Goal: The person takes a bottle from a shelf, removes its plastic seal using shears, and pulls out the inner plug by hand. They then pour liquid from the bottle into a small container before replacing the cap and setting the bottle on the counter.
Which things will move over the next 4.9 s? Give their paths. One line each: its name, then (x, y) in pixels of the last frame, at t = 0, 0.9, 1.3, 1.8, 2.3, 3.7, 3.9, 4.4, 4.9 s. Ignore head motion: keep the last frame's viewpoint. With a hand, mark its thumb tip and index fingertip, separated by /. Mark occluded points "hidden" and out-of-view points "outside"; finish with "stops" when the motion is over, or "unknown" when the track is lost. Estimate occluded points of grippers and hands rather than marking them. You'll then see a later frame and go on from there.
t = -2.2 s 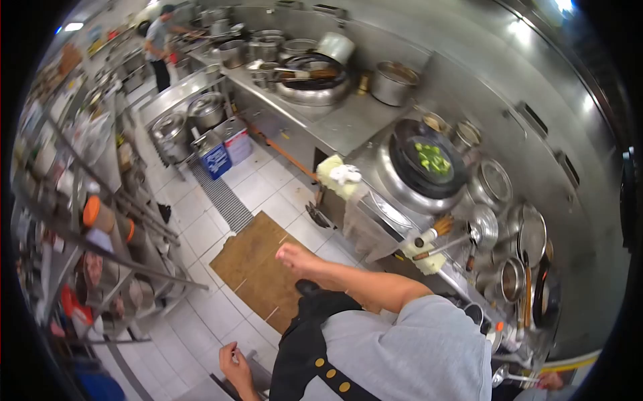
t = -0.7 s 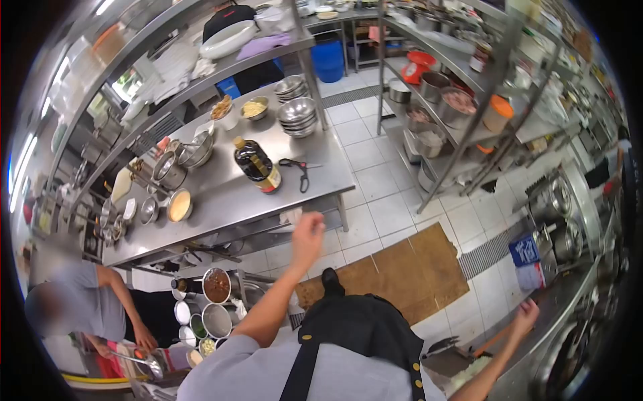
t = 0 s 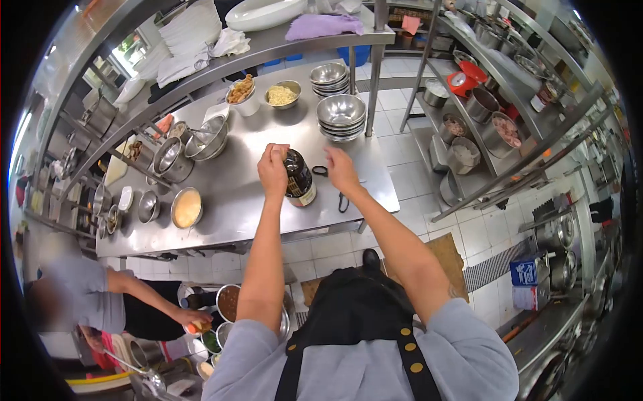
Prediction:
black-handled kitchen shears: (335, 184) (346, 183) (338, 172) (152, 96) (78, 88) hidden hidden (103, 87) (103, 87)
large dark soy sauce bottle: (295, 177) (285, 171) (285, 171) (285, 171) (285, 171) (285, 171) (285, 171) (283, 166) (284, 160)
left hand: (277, 143)/(285, 146) (350, 201)/(343, 193) (338, 179)/(334, 177) (177, 183)/(169, 179) (243, 207)/(232, 201) (243, 184)/(238, 180) (250, 148)/(255, 144) (266, 126)/(277, 127) (272, 127)/(287, 132)
right hand: (326, 159)/(323, 145) (345, 170)/(341, 163) (350, 163)/(336, 146) (158, 125)/(129, 89) (78, 103)/(66, 89) (232, 115)/(205, 100) (292, 138)/(285, 124) (295, 149)/(293, 137) (294, 139)/(295, 135)

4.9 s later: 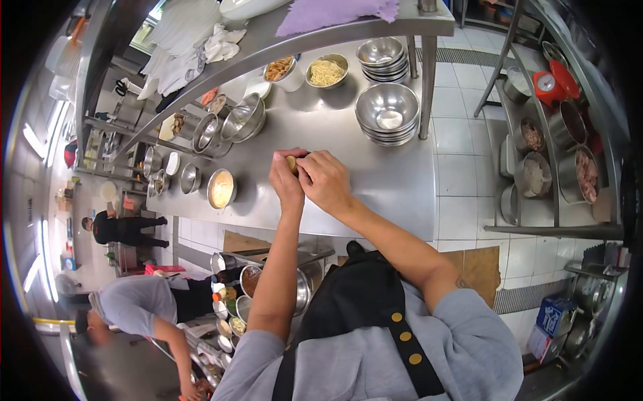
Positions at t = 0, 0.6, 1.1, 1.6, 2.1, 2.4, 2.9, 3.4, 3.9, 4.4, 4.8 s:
large dark soy sauce bottle: (303, 172) (304, 167) (307, 168) (309, 184) (314, 182) (312, 183) (317, 177) (310, 169) (308, 172) (297, 179) (292, 181)
left hand: (275, 151)/(299, 151) (279, 150)/(297, 151) (277, 151)/(296, 151) (288, 161)/(299, 156) (283, 152)/(299, 149) (285, 153)/(299, 150) (285, 150)/(298, 148) (311, 162)/(285, 141) (310, 174)/(298, 139) (289, 156)/(273, 154) (269, 146)/(269, 152)
right hand: (303, 166)/(302, 162) (302, 163)/(303, 162) (300, 162)/(301, 159) (303, 165)/(306, 165) (304, 158)/(306, 156) (303, 162)/(306, 159) (307, 145)/(310, 141) (303, 147)/(295, 136) (299, 139)/(298, 136) (338, 149)/(333, 146) (323, 149)/(322, 149)

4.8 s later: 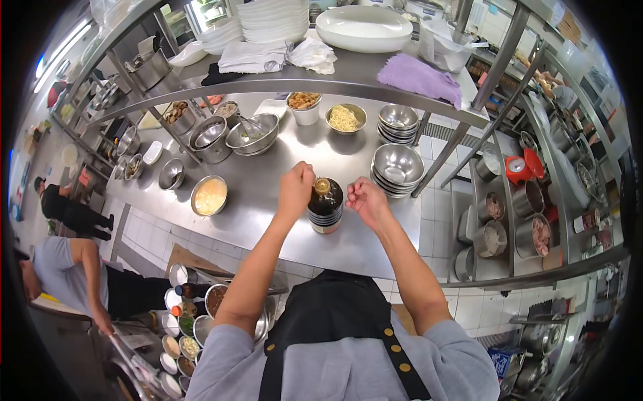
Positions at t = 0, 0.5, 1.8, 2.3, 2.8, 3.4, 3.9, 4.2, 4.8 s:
large dark soy sauce bottle: (325, 205) (322, 203) (330, 200) (335, 200) (338, 196) (341, 198) (335, 193) stops
left hand: (314, 166)/(308, 172) (335, 196)/(322, 175) (341, 193)/(332, 173) (344, 195)/(338, 175) (346, 193)/(337, 173) (348, 189)/(341, 167) (300, 290)/(280, 274) (324, 373)/(311, 368) outside
right hand: (356, 184)/(356, 184) (331, 194)/(321, 181) (335, 186)/(334, 177) (340, 185)/(337, 172) (338, 187)/(340, 173) (396, 149)/(404, 156) (319, 250)/(321, 254) (298, 322)/(297, 324) unknown

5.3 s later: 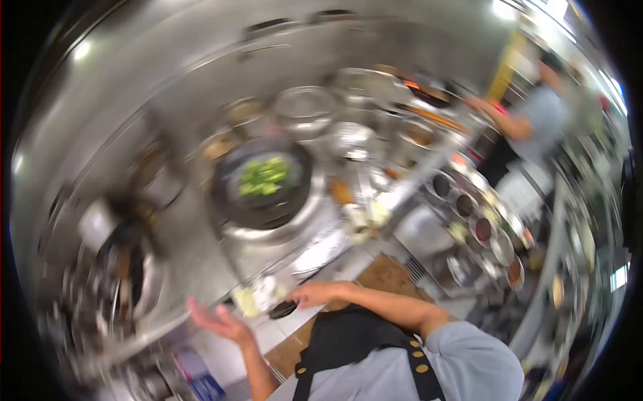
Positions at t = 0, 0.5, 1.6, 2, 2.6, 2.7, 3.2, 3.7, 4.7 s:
small sauce bottle: (521, 240) (521, 240) (521, 240) (521, 240) (521, 240) (521, 240) (521, 240) (521, 240) (546, 242)
orange bottle cap: (527, 235) (527, 235) (527, 235) (527, 235) (527, 235) (527, 235) (527, 235) (527, 235) (554, 240)
left hand: (218, 305)/(192, 301) (415, 225)/(418, 208) (542, 375)/(554, 362) (543, 372)/(548, 374) (545, 379)/(550, 377) (545, 379)/(551, 377) (536, 345)/(542, 342) (520, 242)/(521, 229) (548, 252)/(553, 236)
right hand: (302, 308)/(290, 300) (500, 326)/(520, 320) (535, 382)/(534, 380) (560, 377)/(557, 376) (553, 377)/(550, 377) (554, 378)/(551, 378) (509, 387)/(509, 388) (519, 366)/(523, 378) (528, 347)/(534, 345)

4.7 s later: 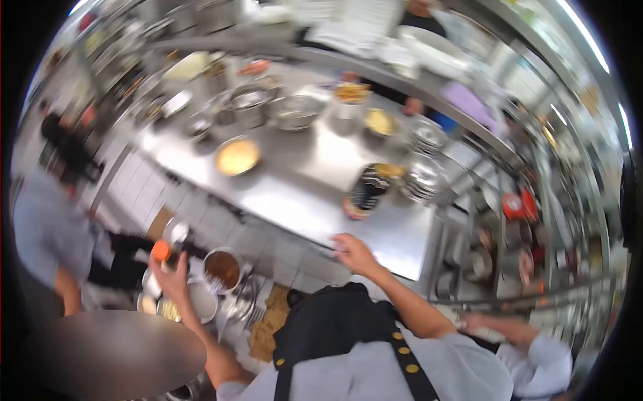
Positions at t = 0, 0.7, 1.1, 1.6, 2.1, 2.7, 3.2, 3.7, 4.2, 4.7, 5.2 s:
large dark soy sauce bottle: (370, 189) (370, 189) (370, 189) (370, 189) (370, 189) (370, 189) (370, 189) (370, 189) (370, 189) (368, 188) (413, 165)
small sauce bottle: (168, 260) (396, 238) (387, 232) (388, 239) (389, 245) (391, 239) stops
orange bottle cap: (161, 250) (423, 232) (411, 225) hidden hidden hidden (430, 217) (414, 226) stops
left hand: (181, 253)/(156, 246) (407, 243)/(402, 222) (403, 239)/(401, 215) (405, 237)/(402, 222) (407, 245)/(403, 229) (396, 236)/(395, 222) (405, 250)/(396, 212) (307, 306)/(299, 295) (282, 343)/(277, 338) (280, 302)/(276, 295) (300, 266)/(296, 256)
right hand: (335, 250)/(332, 236) (413, 235)/(418, 225) (402, 225)/(411, 219) (399, 224)/(411, 221) (397, 229)/(404, 223) (394, 224)/(399, 223) (426, 216)/(424, 210) (409, 226)/(413, 215) (394, 185)/(397, 170) (379, 187)/(378, 181) (424, 159)/(424, 155)

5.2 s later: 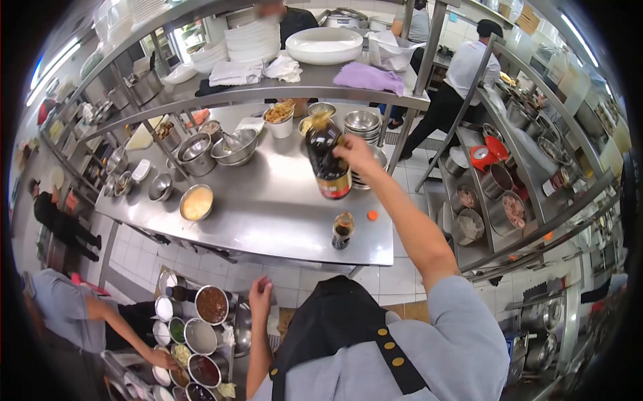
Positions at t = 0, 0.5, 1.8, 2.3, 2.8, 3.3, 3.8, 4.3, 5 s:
large dark soy sauce bottle: (328, 157) (402, 201) (389, 243) (389, 242) (390, 242) stops
left hand: (270, 282)/(265, 275) (359, 254)/(358, 232) (361, 220)/(364, 218) stops
right hand: (333, 148)/(334, 144) (411, 185)/(412, 185) (380, 230)/(388, 224) (381, 229)/(387, 221) stops

